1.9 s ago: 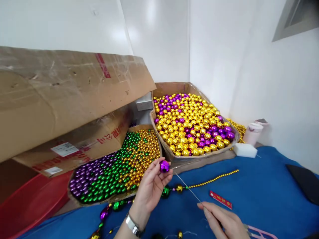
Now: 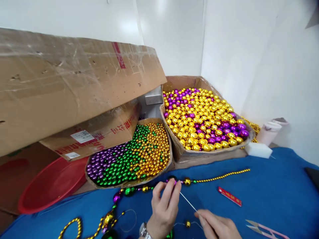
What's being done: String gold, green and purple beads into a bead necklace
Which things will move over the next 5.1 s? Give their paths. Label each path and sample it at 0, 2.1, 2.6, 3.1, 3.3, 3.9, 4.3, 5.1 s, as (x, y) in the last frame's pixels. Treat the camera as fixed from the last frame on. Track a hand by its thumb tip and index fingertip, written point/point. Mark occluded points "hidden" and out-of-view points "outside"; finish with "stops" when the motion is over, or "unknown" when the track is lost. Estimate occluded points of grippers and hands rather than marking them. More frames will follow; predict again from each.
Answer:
long beading needle: hidden hidden hidden hidden (178, 196) (182, 202) (184, 198) (192, 193)
large purple bead: (172, 182) hidden hidden hidden (186, 204) (187, 207) (189, 203) (179, 211)
small green bead: hidden hidden hidden (158, 177) (161, 182) (178, 199) (182, 195) (187, 211)
left hand: (171, 194)/(180, 185) (142, 178)/(145, 177) (150, 177)/(151, 176) (156, 175)/(159, 174) (160, 181)/(163, 180) (176, 194)/(179, 195) (180, 189)/(182, 193) (187, 183)/(189, 184)

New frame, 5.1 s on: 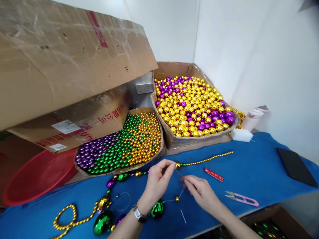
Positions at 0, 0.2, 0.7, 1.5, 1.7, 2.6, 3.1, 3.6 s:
long beading needle: (179, 174) (186, 161) (239, 137) (214, 148) (212, 150) (181, 170) (177, 174) (179, 175)
large gold bead: hidden hidden hidden hidden hidden (160, 157) (159, 161) (157, 164)
left hand: (175, 165)/(177, 167) (179, 174)/(180, 168) (184, 192)/(184, 195) (185, 132)/(184, 130) (186, 131)/(185, 127) (157, 153)/(165, 148) (155, 157)/(162, 155) (155, 158)/(162, 157)
right hand: (187, 180)/(181, 180) (193, 175)/(188, 177) (235, 157)/(228, 153) (218, 167)/(211, 164) (216, 172)/(209, 168) (199, 191)/(191, 185) (197, 192)/(189, 187) (201, 194)/(191, 188)

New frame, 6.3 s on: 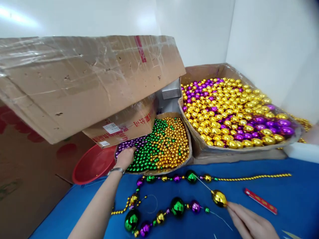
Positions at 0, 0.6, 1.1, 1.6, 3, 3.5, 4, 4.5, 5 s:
long beading needle: (209, 189) (208, 191) (202, 191) (206, 193) (257, 166) (229, 178) (184, 216) (189, 216) (194, 219)
large gold bead: (219, 199) (216, 200) (211, 200) (210, 198) (218, 215) stops
small purple bead: hidden hidden (183, 174) (197, 186) (228, 229) stops
extra-large green bead: hidden hidden hidden hidden hidden hidden (150, 205) (162, 208) (175, 214)
left hand: (136, 154)/(134, 151) (140, 151)/(140, 146) (182, 174)/(184, 169) (199, 184)/(198, 183) unknown
right hand: (231, 217)/(224, 205) (233, 219)/(226, 215) (229, 216)/(220, 218) (227, 211)/(219, 208) (264, 197)/(253, 188) (243, 210)/(231, 200) outside/(202, 236) outside/(209, 236) (220, 237)/(207, 229)

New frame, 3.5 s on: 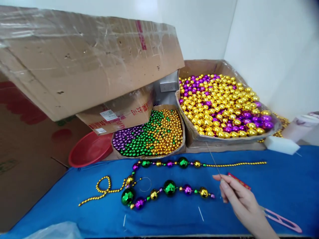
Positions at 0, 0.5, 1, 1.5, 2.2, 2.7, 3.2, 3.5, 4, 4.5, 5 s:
long beading needle: (214, 161) (174, 190) (178, 190) (181, 194) (183, 190) (187, 182) (191, 175) (190, 174) (191, 169) (202, 169) (217, 162)
extra-large green bead: hidden (142, 181) (154, 182) (165, 186) (170, 182) (186, 181) (198, 181) (197, 180) (198, 176) (204, 173) (217, 183)
small gold bead: hidden hidden hidden hidden hidden hidden hidden hidden (178, 154) (196, 163) (220, 178)
right hand: (222, 184)/(214, 178) (194, 210)/(187, 204) (202, 209)/(192, 204) (202, 205)/(192, 201) (202, 205)/(195, 205) unknown

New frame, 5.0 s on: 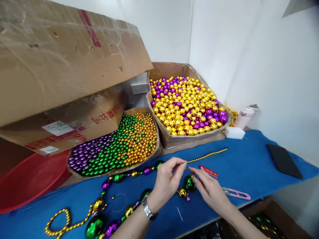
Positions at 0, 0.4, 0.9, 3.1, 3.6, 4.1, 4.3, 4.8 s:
long beading needle: (186, 163) (190, 153) (228, 149) hidden (188, 159) (187, 162) (186, 163) (186, 165)
large gold bead: (182, 193) (173, 191) (161, 188) hidden (158, 187) stops
extra-large green bead: (190, 183) (194, 187) (178, 186) hidden (172, 188) stops
small gold bead: (192, 177) (189, 181) (184, 185) stops
large purple bead: hidden hidden hidden (190, 121) (172, 148) (172, 156) (169, 152) (168, 152)
left hand: (185, 166)/(188, 165) (201, 196)/(198, 176) (182, 197)/(185, 180) (191, 120)/(192, 117) (171, 148)/(173, 142) (172, 154)/(175, 148) (169, 151)/(171, 145) (168, 150)/(170, 146)
right hand: (196, 179)/(190, 171) (198, 175)/(191, 174) (224, 166)/(221, 163) unknown

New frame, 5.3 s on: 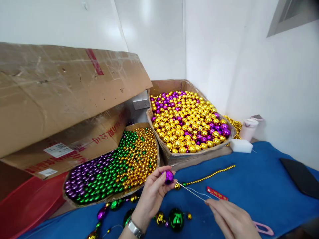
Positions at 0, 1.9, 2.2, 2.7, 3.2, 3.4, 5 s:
long beading needle: (190, 191) hidden (180, 197) (181, 198) (185, 198) (186, 197) (260, 182)
large purple bead: (168, 177) hidden (188, 205) (190, 205) (194, 206) stops
small green bead: hidden (152, 177) (161, 182) (165, 185) (168, 183) (169, 183) hidden
partly strung bead necklace: (102, 214) (102, 214) (102, 214) (102, 214) (102, 214) (102, 214) (152, 192)
left hand: (167, 174)/(171, 168) (150, 176)/(153, 172) (159, 182)/(160, 177) (165, 186)/(165, 182) (166, 184)/(167, 180) (169, 185)/(169, 180) (202, 186)/(202, 192)

